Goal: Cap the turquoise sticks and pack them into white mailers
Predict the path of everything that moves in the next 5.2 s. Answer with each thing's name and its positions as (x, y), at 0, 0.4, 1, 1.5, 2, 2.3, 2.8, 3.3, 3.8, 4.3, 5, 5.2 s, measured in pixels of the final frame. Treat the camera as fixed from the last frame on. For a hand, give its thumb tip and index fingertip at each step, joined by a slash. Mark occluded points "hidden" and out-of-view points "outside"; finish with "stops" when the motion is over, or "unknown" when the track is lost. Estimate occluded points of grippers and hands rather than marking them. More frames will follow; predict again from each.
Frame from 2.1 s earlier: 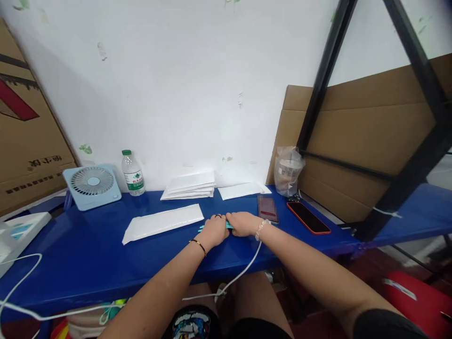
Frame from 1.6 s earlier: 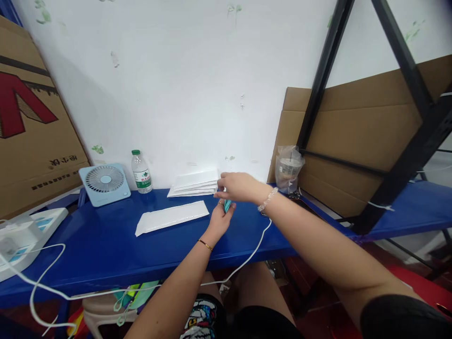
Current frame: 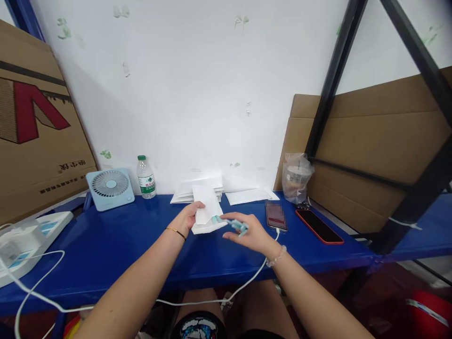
white bubble mailer: (207, 207) (213, 223) (225, 228) (222, 229) (226, 220) (228, 219) (228, 208) (218, 221) (249, 184) (244, 195) stops
bunch of turquoise sticks: (233, 224) (235, 233) (269, 245) (251, 246) (226, 220) (226, 220) hidden hidden hidden hidden hidden hidden
white bubble mailer: (201, 181) (201, 181) (201, 181) (201, 181) (201, 181) (201, 181) (201, 181) (201, 181) (201, 181) (201, 181) (196, 179) (195, 199)
left hand: (207, 207)/(212, 206) (207, 211)/(219, 209) (220, 216)/(226, 219) (223, 218)/(225, 222) (217, 209)/(229, 205) (218, 209)/(230, 204) (221, 203)/(230, 197) (217, 210)/(223, 212) (217, 197)/(221, 200) (221, 201)/(223, 202) (193, 189)/(205, 194) (182, 190)/(193, 190)
right hand: (228, 232)/(224, 219) (230, 238)/(226, 230) (242, 238)/(239, 235) (229, 249)/(228, 241) (243, 229)/(227, 213) (240, 229)/(236, 224) (247, 216)/(241, 214) (236, 228)/(228, 219) (265, 184)/(267, 184) (256, 192)/(257, 192) (212, 176)/(213, 177) (214, 200)/(210, 196)

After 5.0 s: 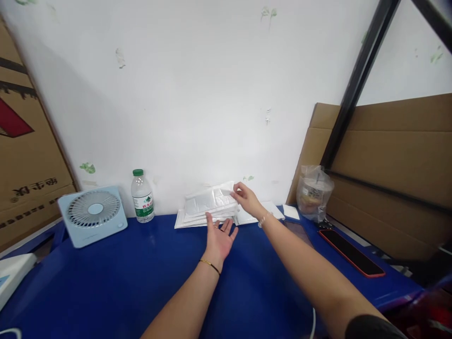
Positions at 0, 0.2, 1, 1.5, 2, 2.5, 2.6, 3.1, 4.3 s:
white bubble mailer: (210, 200) (214, 229) (225, 224) (205, 207) (182, 250) (177, 258) stops
bunch of turquoise sticks: hidden hidden (250, 246) (237, 246) (237, 266) (250, 262) stops
left hand: (209, 214)/(220, 217) (197, 217)/(209, 215) (231, 214)/(220, 205) (216, 194)/(202, 186) (197, 264)/(191, 229) (245, 249)/(242, 248) (247, 251)/(243, 252) (236, 237)/(236, 241) (239, 239)/(235, 236)
right hand: (232, 197)/(233, 198) (244, 234)/(240, 228) (244, 269)/(240, 228) (243, 257)/(240, 245) (251, 271)/(237, 250) (258, 241)/(255, 240) (258, 245)/(256, 242) (261, 238)/(262, 238) (269, 233)/(270, 233)

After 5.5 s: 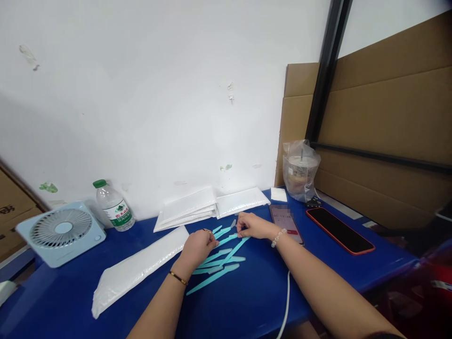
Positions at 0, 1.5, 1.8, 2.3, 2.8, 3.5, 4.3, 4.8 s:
bunch of turquoise sticks: (218, 260) (218, 260) (218, 260) (219, 241) (221, 241) (222, 241) (218, 245) (215, 261)
left hand: (217, 241)/(212, 247) (216, 241)/(218, 232) (216, 255)/(211, 253) (215, 243)/(213, 240) (217, 246)/(216, 247) (222, 251)/(217, 254) (219, 256)/(216, 258) (211, 236)/(208, 237)
right hand: (239, 237)/(241, 234) (241, 229)/(235, 228) (226, 253)/(228, 247) (240, 247)/(241, 241) (242, 238)/(243, 237) (239, 243)/(241, 242) (228, 249)/(223, 246) (236, 223)/(235, 224)

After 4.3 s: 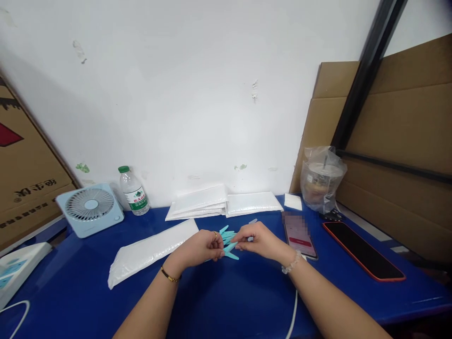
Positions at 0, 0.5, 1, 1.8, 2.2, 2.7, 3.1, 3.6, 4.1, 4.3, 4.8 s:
bunch of turquoise sticks: (227, 242) (220, 261) stops
turquoise stick: hidden (214, 233) (213, 231) (224, 226) stops
left hand: (227, 253)/(223, 254) (221, 232)/(217, 232) (220, 230)/(218, 230) (227, 259)/(227, 238) (227, 251)/(229, 246) (220, 235)/(221, 238) (221, 233)/(221, 237) (222, 232)/(221, 234) (222, 230)/(221, 232) (224, 231)/(224, 233) (225, 247)/(224, 245)
right hand: (236, 248)/(232, 244) (247, 223)/(245, 224) (242, 223)/(242, 227) (246, 223)/(243, 224) (250, 218)/(247, 216) (255, 228)/(251, 228) (252, 231)/(252, 233) (244, 222)/(244, 226) (241, 220)/(241, 226) (235, 228)/(236, 232) (241, 227)/(240, 228)

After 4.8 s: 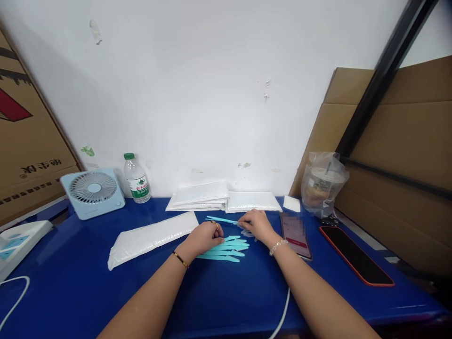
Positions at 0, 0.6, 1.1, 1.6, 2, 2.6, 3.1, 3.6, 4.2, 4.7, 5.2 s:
turquoise stick: hidden (226, 238) (228, 234) (225, 234) (229, 234) (226, 229) hidden hidden hidden hidden hidden
turquoise stick: hidden hidden hidden hidden hidden hidden (232, 242) (228, 229) (213, 228) (213, 228) hidden
turquoise stick: hidden hidden hidden hidden hidden hidden hidden hidden hidden (235, 251) (231, 228)
left hand: (223, 240)/(222, 239) (220, 237)/(219, 240) (222, 236)/(219, 235) (218, 237)/(217, 237) (223, 235)/(224, 231) (224, 231)/(225, 221) (228, 240)/(225, 242) (225, 229)/(221, 232) (231, 246)/(228, 243) (235, 257)/(232, 248) (225, 230)/(223, 232)
right hand: (240, 223)/(239, 224) (245, 229)/(241, 227) (240, 234)/(239, 235) (245, 233)/(248, 235) (238, 233)/(239, 235) (254, 220)/(251, 220) (252, 222)/(251, 223) (249, 225)/(247, 225) (248, 235)/(247, 237) (252, 225)/(250, 224) (250, 224)/(249, 228)

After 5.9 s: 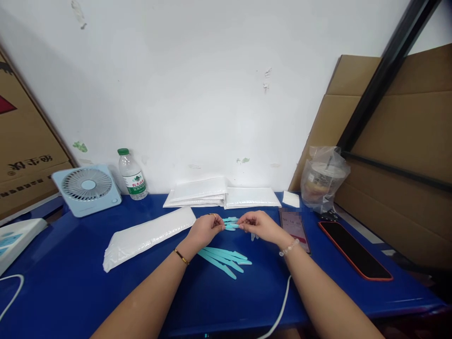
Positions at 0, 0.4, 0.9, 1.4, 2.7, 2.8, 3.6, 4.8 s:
turquoise stick: hidden hidden (234, 234) (229, 217) hidden hidden hidden hidden
turquoise stick: hidden hidden hidden (225, 242) (231, 221) (232, 219) (230, 220) hidden
left hand: (224, 226)/(222, 227) (227, 238)/(226, 232) (231, 234)/(228, 236) (225, 220)/(222, 223) (224, 224)/(222, 226) (224, 224)/(222, 225) (224, 223)/(222, 224) (224, 235)/(222, 236)
right hand: (242, 224)/(239, 225) (246, 223)/(246, 222) (248, 213)/(248, 211) (243, 212)/(243, 212) (254, 208)/(258, 208) (253, 209)/(256, 207) (241, 213)/(246, 218) (246, 226)/(245, 225)

